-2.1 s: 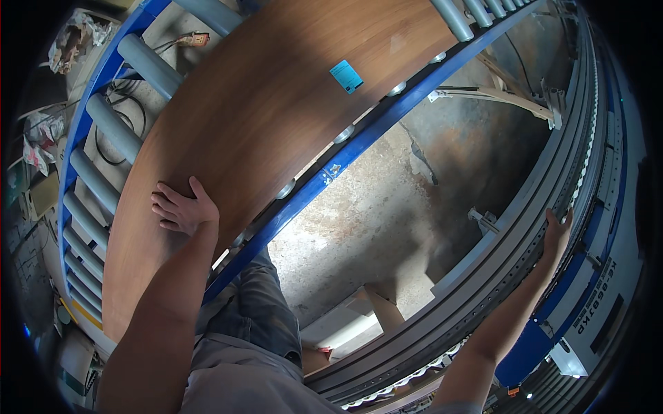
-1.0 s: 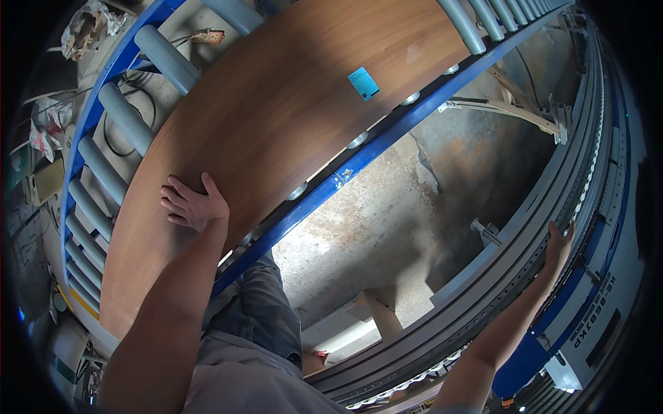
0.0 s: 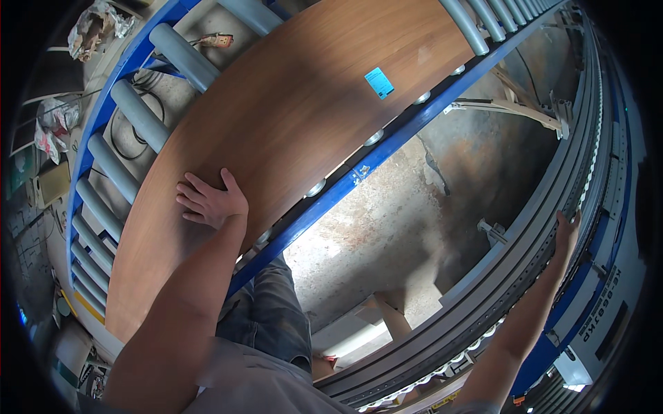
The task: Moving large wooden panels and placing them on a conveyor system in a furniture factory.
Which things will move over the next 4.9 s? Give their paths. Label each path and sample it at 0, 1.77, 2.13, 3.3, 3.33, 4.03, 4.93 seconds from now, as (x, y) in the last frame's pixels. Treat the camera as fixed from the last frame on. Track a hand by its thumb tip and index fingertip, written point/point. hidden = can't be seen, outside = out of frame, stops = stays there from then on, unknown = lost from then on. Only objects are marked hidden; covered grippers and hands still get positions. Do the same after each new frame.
long aluminium support rail with white rollers: (570, 182) (564, 186) (562, 186) (557, 240) (558, 247) (544, 335) (523, 375)
right hand: (560, 211)/(579, 209) (562, 206)/(580, 202) (564, 205)/(579, 200) (485, 284)/(525, 278) (480, 292)/(521, 286) (364, 376)/(400, 374) (325, 383)/(353, 379)

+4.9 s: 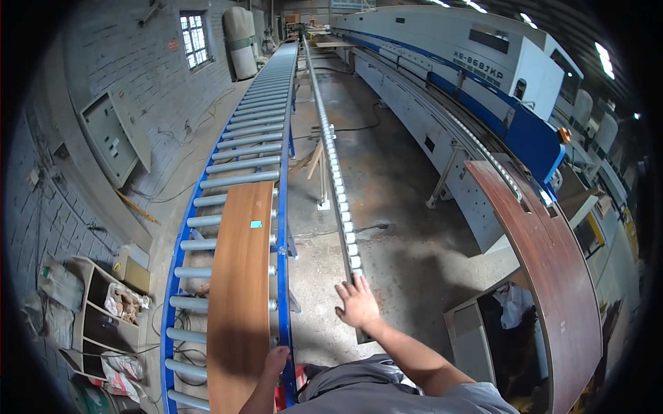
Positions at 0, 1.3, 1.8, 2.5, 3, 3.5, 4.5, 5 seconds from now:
long aluminium support rail with white rollers: (334, 171) (366, 207) (356, 213) (359, 195) (359, 186) (358, 186) stops
left hand: (288, 349)/(289, 350) (357, 299)/(342, 277) (356, 300)/(340, 278) (354, 300)/(337, 279) (359, 302)/(342, 280) (361, 301)/(343, 281) unknown

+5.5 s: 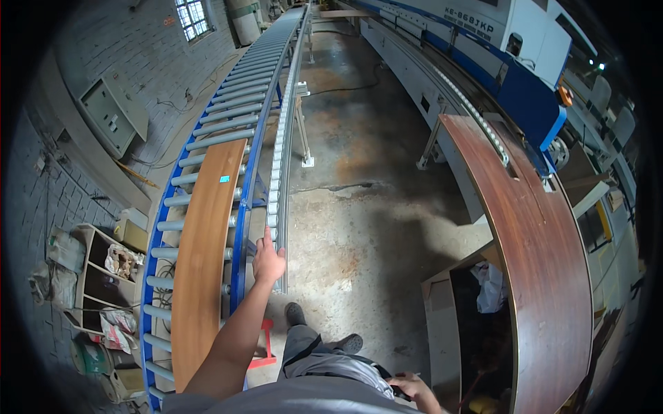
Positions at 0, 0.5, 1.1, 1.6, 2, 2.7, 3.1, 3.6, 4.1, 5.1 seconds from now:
long aluminium support rail with white rollers: (282, 140) (293, 171) (295, 174) (290, 172) (289, 169) (283, 136) (283, 132) (279, 130) (278, 131) (281, 140)
left hand: (282, 251)/(265, 227) (271, 239)/(260, 218) (271, 241)/(259, 221) (273, 242)/(259, 221) (274, 245)/(260, 223) (277, 251)/(261, 228) (279, 251)/(263, 227) (280, 250)/(263, 227) (280, 251)/(262, 228) (274, 248)/(260, 225)
right hand: (386, 382)/(393, 381) (372, 389)/(388, 381) (371, 393)/(386, 386) (375, 381)/(392, 375) (365, 369)/(384, 369) (377, 373)/(385, 366) (403, 363)/(398, 368) (410, 368)/(410, 369) (412, 364)/(411, 366) (441, 308)/(433, 304)

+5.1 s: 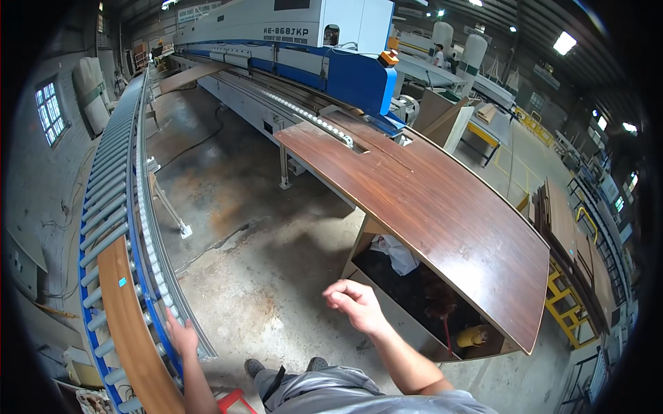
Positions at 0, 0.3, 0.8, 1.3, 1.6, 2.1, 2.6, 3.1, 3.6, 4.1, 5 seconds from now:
long aluminium support rail with white rollers: (146, 223) (147, 216) (147, 220) (140, 217) (149, 207) (144, 215) stops
right hand: (335, 300)/(327, 301) outside outside (273, 342)/(271, 338) (372, 352)/(373, 355) stops

